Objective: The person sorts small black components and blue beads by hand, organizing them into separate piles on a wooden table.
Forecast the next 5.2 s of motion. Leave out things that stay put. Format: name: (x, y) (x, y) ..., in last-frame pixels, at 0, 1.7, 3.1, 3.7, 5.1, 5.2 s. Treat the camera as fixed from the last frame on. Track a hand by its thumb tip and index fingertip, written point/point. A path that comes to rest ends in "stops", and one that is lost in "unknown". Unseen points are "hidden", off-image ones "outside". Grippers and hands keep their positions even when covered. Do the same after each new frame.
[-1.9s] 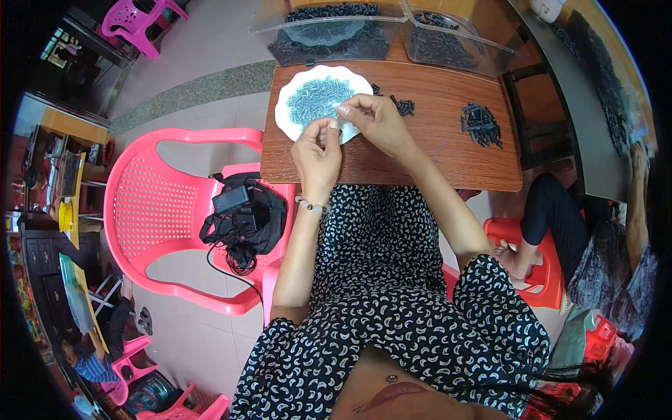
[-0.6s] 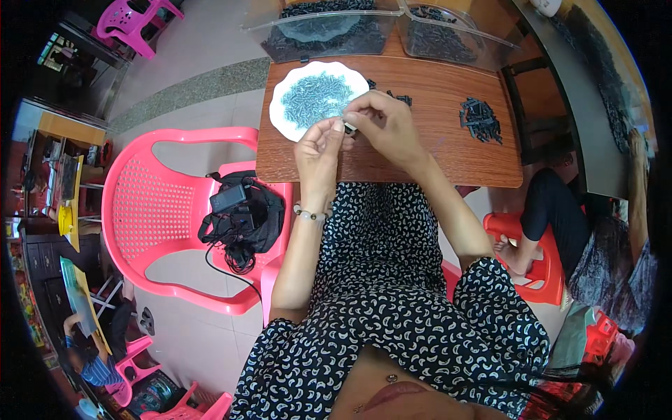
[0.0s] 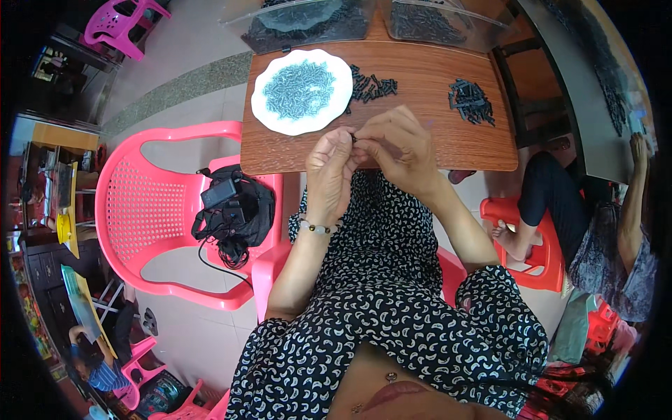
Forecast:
small black plastic sleeve: (352, 138) (358, 160) (359, 154) (356, 157) (359, 163) (359, 163)
small black plastic pin: hidden hidden (387, 149) (377, 161) (369, 170) (369, 170)
left hand: (343, 135)/(353, 131) (347, 158)/(359, 156) (346, 153)/(360, 149) (345, 159)/(358, 152) (347, 164)/(360, 157) (347, 165)/(360, 158)
right hand: (367, 144)/(366, 131) (395, 95)/(402, 93) (392, 147)/(385, 140) (385, 164)/(380, 153) (374, 179)/(377, 173) (373, 178)/(374, 173)

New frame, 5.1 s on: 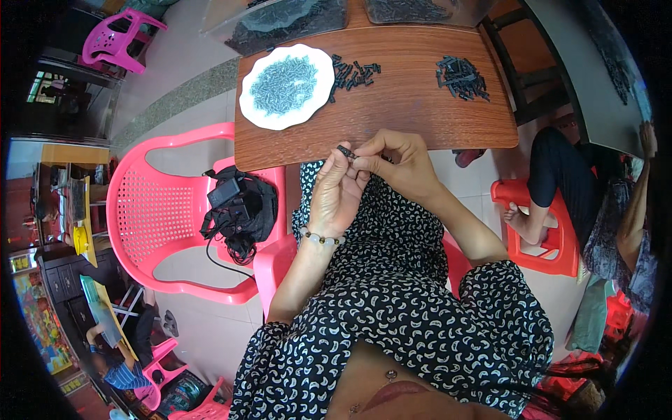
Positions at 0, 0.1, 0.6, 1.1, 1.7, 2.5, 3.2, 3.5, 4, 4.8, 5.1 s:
small black plastic sleeve: (343, 150) (343, 150) (342, 153) (346, 157) (350, 170) (349, 168) (353, 174) (345, 166) (347, 159) outside hidden
small black plastic pin: (353, 156) (353, 157) (350, 159) (352, 164) (357, 176) (356, 175) (359, 178) (352, 171) (354, 163) outside hidden
left hand: (331, 153)/(345, 145) (331, 154)/(345, 145) (333, 156)/(345, 150) (340, 159)/(353, 153) (341, 171)/(355, 168) (340, 172)/(356, 164) (343, 178)/(359, 173) (338, 169)/(354, 159) (338, 165)/(352, 150) (332, 144)/(341, 137) (332, 147)/(343, 139)
right hand: (358, 165)/(361, 159) (357, 164)/(359, 159) (356, 164)/(358, 160) (360, 169)/(361, 164) (362, 184)/(342, 158) (359, 187)/(342, 155) (363, 181)/(351, 164) (362, 175)/(350, 150) (361, 170)/(366, 155) outside outside

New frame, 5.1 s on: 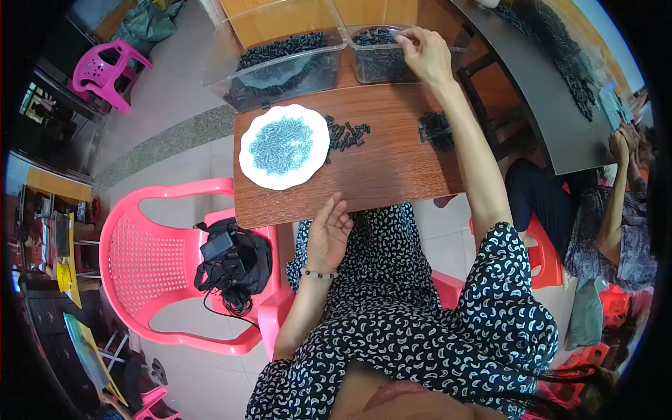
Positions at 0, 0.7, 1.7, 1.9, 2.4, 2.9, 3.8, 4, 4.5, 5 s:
small black plastic sleeve: hidden hidden (349, 197) (346, 202) (328, 205) (316, 204) (323, 187) (321, 173) (317, 179) (335, 190)
tiny bluish metal spring: hidden hidden hidden hidden hidden hidden (318, 181) (314, 156) (299, 142) (333, 188)
left hand: (328, 203)/(338, 195) (329, 204)/(338, 197) (341, 201)/(348, 190) (340, 206)/(347, 195) (321, 206)/(330, 195) (308, 207)/(316, 198) (313, 192)/(324, 185) (310, 177)/(320, 171) (308, 182)/(317, 176) (327, 192)/(342, 187)
right hand: (400, 39)/(405, 39) (349, 128)/(345, 122) (361, 201)/(360, 193) (359, 204)/(357, 197) (335, 154)/(331, 148) (303, 152)/(304, 149) (328, 185)/(325, 182) (316, 160)/(315, 156) (304, 144)/(304, 142) (344, 189)/(340, 188)

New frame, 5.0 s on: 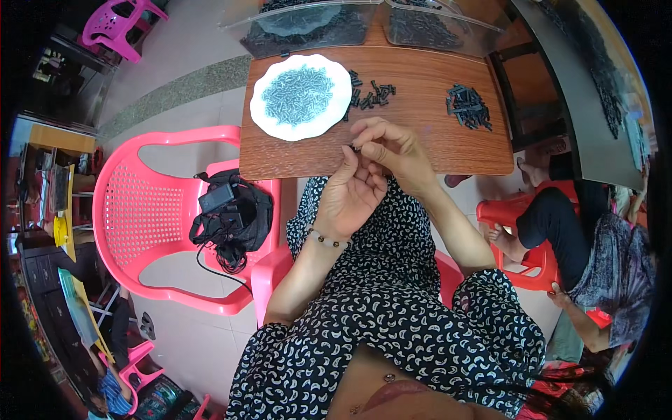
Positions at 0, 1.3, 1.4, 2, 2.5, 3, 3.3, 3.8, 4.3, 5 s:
small black plastic sleeve: (353, 149) (360, 164) (362, 167) (377, 185) (371, 182) (363, 179) (360, 179) (357, 176) (350, 164) (358, 170)
small black plastic pin: hidden hidden hidden hidden hidden hidden hidden (393, 92) (371, 171) (370, 177)
left hand: (343, 150)/(360, 147) (351, 165)/(363, 160) (352, 169)/(363, 161) (365, 188)/(375, 180) (360, 183)/(373, 177) (353, 180)/(365, 176) (350, 177)/(363, 176) (346, 174)/(360, 173) (338, 165)/(352, 161) (350, 169)/(361, 164)
right hand: (364, 149)/(360, 147) (370, 167)/(364, 152) (374, 172)/(368, 152) (380, 201)/(371, 178) (373, 197)/(367, 177) (386, 152)/(380, 140) (405, 91)/(406, 83) (400, 96)/(402, 91) (378, 176)/(377, 169) (375, 187)/(377, 179)

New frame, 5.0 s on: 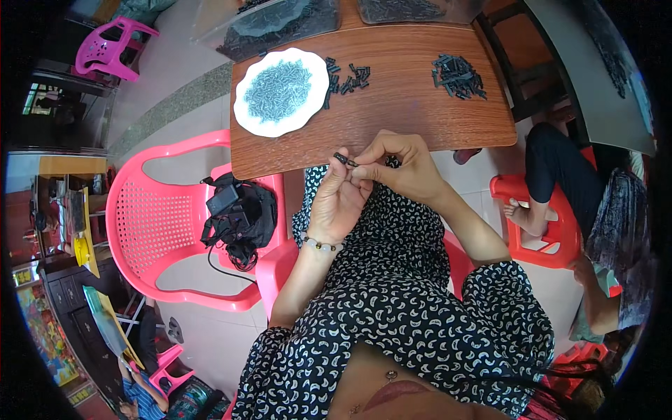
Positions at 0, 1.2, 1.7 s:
small black plastic sleeve: (341, 157) (346, 179) (355, 185)
small black plastic pin: (352, 164) (355, 184) (360, 188)
left hand: (332, 158)/(345, 151) (339, 184)/(351, 176) (343, 188)/(358, 178)
right hand: (358, 174)/(360, 165) (355, 195)/(342, 163) (358, 202)/(344, 179)

